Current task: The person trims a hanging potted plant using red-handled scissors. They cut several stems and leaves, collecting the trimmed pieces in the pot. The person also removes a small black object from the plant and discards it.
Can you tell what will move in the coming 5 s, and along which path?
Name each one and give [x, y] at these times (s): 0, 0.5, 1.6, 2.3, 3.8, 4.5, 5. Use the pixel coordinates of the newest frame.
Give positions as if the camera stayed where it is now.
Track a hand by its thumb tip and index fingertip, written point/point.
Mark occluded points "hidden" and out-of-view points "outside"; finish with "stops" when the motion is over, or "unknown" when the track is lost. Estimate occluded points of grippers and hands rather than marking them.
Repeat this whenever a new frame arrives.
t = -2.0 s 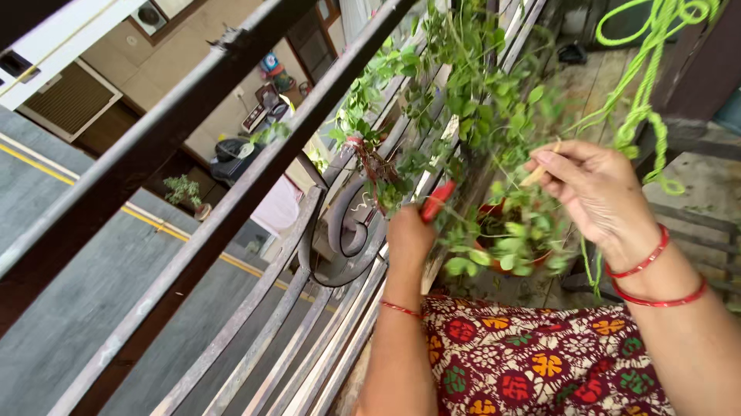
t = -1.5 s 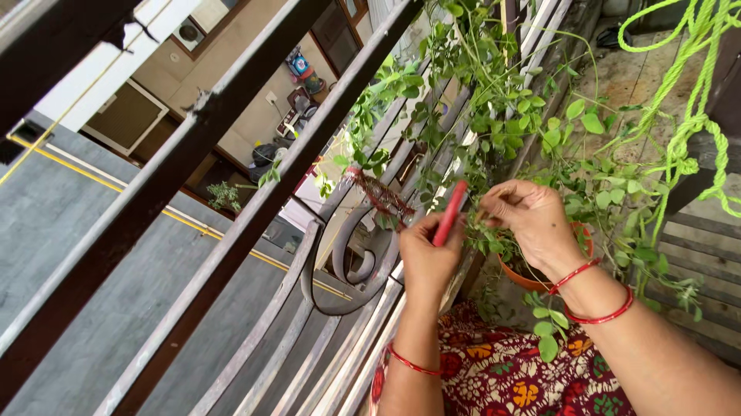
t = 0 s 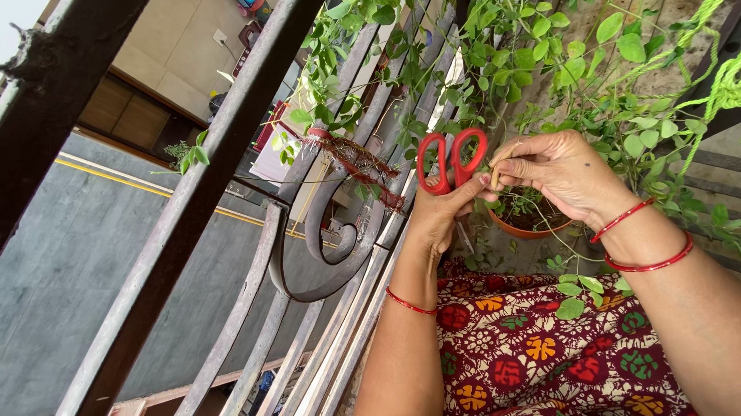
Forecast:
red-handled scissors: [453, 180] [458, 178] [435, 176] [439, 182] [450, 181] [450, 191] [440, 179]
dry tan seed pod: [496, 176] [496, 185] [475, 162] [475, 166] [477, 182] [484, 182] [484, 171]
left hand: [484, 181]/[480, 168] [489, 183]/[492, 175] [476, 172]/[467, 154] [477, 182]/[466, 157] [479, 186]/[463, 143] [483, 192]/[478, 172] [473, 168]/[470, 165]
right hand: [507, 168]/[499, 164] [501, 173]/[496, 171] [494, 175]/[492, 171] [491, 173]/[487, 166] [494, 182]/[486, 174] [501, 182]/[494, 178] [490, 169]/[488, 162]

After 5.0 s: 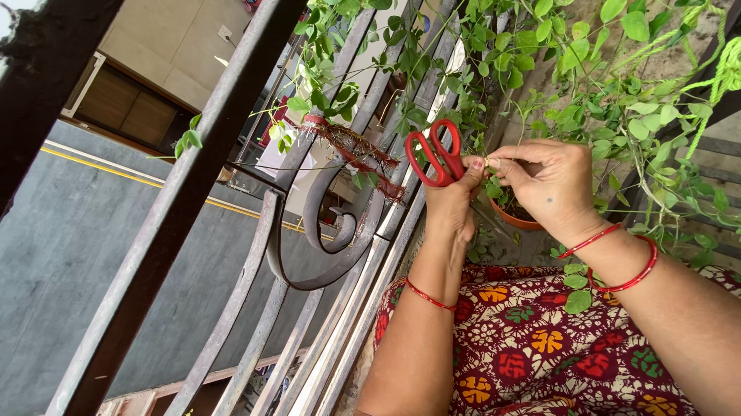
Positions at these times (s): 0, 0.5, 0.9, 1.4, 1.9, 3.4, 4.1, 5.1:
red-handled scissors: [447, 171] [455, 169] [459, 171] [456, 168] [442, 167] [483, 182] [455, 171] [460, 174]
dry tan seed pod: [491, 163] [490, 160] [504, 152] [503, 155] [491, 149] hidden [500, 154] [500, 162]
left hand: [480, 160]/[478, 158] [490, 159]/[483, 150] [492, 152]/[495, 153] [492, 155]/[493, 155] [480, 154]/[477, 146] [501, 170]/[496, 154] [490, 160]/[486, 149] [494, 176]/[489, 167]
right hand: [498, 160]/[495, 154] [504, 160]/[502, 150] [512, 148]/[507, 153] [518, 152]/[511, 154] [510, 166]/[501, 158] [511, 160]/[512, 151] [512, 164]/[505, 157] [510, 154]/[501, 156]

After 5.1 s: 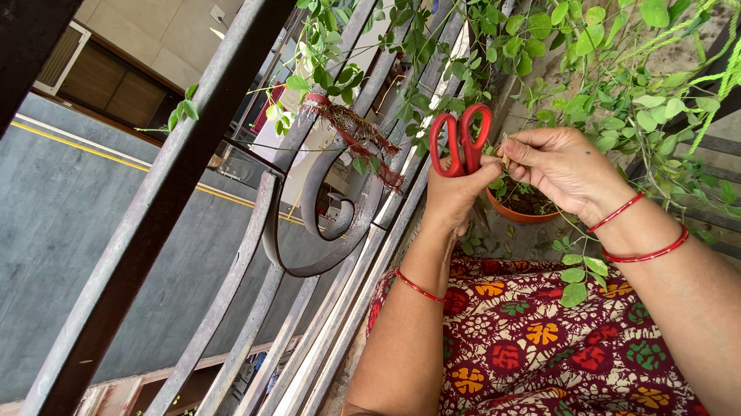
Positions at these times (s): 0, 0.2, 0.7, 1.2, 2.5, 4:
red-handled scissors: [463, 164] [463, 163] [458, 162] [456, 156] stops
dry tan seed pod: [504, 153] [504, 156] [498, 150] [492, 162] [490, 157] [484, 162]
left hand: [498, 167]/[493, 158] [500, 167]/[495, 157] [496, 165]/[487, 162] [492, 153]/[479, 141] [491, 154]/[484, 148] [478, 152]/[470, 147]
right hand: [514, 145]/[505, 147] [511, 144]/[503, 146] [511, 155]/[502, 147] [504, 161]/[498, 156] stops

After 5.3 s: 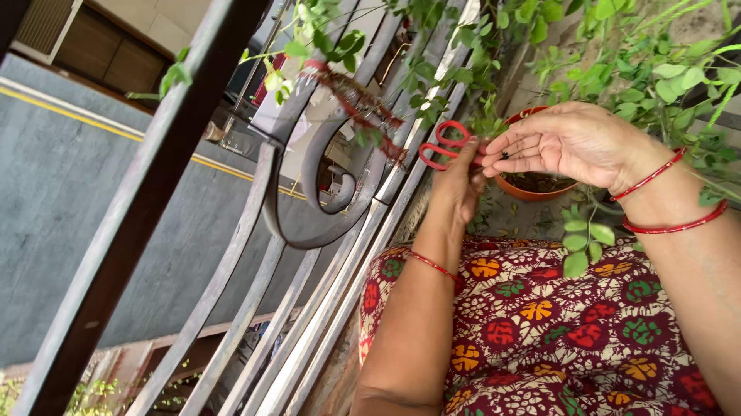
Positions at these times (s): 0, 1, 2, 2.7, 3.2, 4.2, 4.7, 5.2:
red-handled scissors: [465, 154] [462, 149] [471, 118] [436, 130] [443, 159] [478, 143] [477, 125] [521, 133]
small black seeds: hidden [446, 205] [439, 179] [461, 155] [463, 183] [453, 190] hidden hidden
left hand: [470, 136]/[487, 141] [426, 157]/[453, 137] [423, 117]/[463, 102] [442, 113]/[455, 129] [439, 142]/[454, 145] [445, 135]/[477, 118] [473, 126]/[483, 115] [443, 125]/[485, 116]
right hand: [518, 124]/[498, 147] [504, 209]/[516, 210] [488, 220]/[491, 216] [495, 245]/[499, 239] [520, 207]/[534, 203] [515, 155]/[524, 121] [422, 127]/[423, 100] [554, 113]/[566, 110]

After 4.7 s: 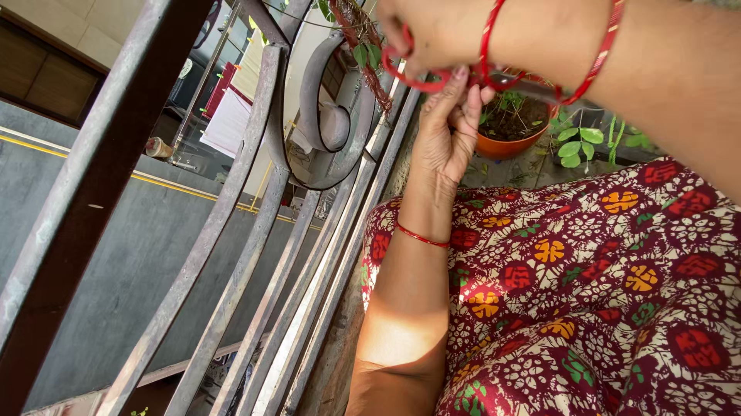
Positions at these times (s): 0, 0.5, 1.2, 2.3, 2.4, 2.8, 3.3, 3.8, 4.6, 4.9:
red-handled scissors: [457, 74] [509, 57] [540, 100] [502, 139] [502, 139] [494, 142] [493, 141] [489, 136] [499, 141] [493, 132]
small black seeds: hidden hidden hidden [428, 109] [430, 107] [432, 104] [433, 101] [436, 105] [440, 103] [445, 103]
left hand: [453, 78]/[460, 67] [425, 77]/[462, 67] [408, 89]/[428, 75] [392, 67]/[429, 53] [394, 64]/[431, 51] [395, 61]/[435, 46] [398, 56]/[438, 44] [403, 57]/[440, 50] [409, 55]/[449, 48] [414, 55]/[454, 47]
right hand: [408, 77]/[406, 50] [539, 32]/[549, 29] [557, 135]/[533, 88] [517, 143]/[512, 134] [514, 140]/[515, 138] [491, 145]/[496, 143] [500, 147]/[498, 142] [499, 140]/[499, 138] stops

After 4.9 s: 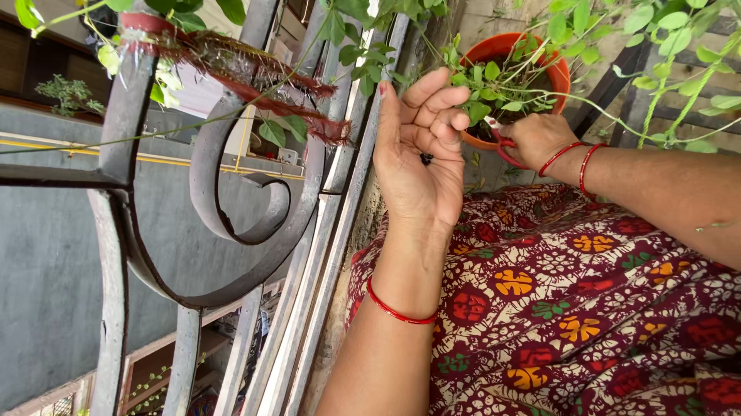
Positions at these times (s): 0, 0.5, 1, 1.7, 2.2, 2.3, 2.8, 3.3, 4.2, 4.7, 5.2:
red-handled scissors: [498, 133] [496, 138] [498, 132] [555, 133] [533, 137] [538, 132] [545, 118] [563, 123] [553, 105] [544, 124] [561, 134]
small black seeds: [426, 158] [423, 165] [425, 166] [433, 159] [431, 155] [431, 158] [436, 155] [428, 167] [427, 174] [425, 171] [408, 182]
left hand: [380, 88]/[440, 76] [378, 94]/[436, 86] [381, 96]/[439, 87] [392, 83]/[454, 76] [389, 83]/[451, 78] [389, 86]/[451, 79] [400, 84]/[463, 85] [390, 98]/[447, 95] [388, 109]/[442, 109] [383, 103]/[435, 96] [363, 113]/[417, 98]
right hand: [510, 150]/[503, 136] [506, 145]/[499, 135] [508, 134]/[507, 130] [578, 128]/[557, 127] [547, 146]/[539, 140] [544, 134]/[545, 128] [555, 126]/[568, 125] [513, 107]/[494, 85] [523, 80]/[496, 68] [536, 111]/[525, 93] [556, 113]/[551, 118]

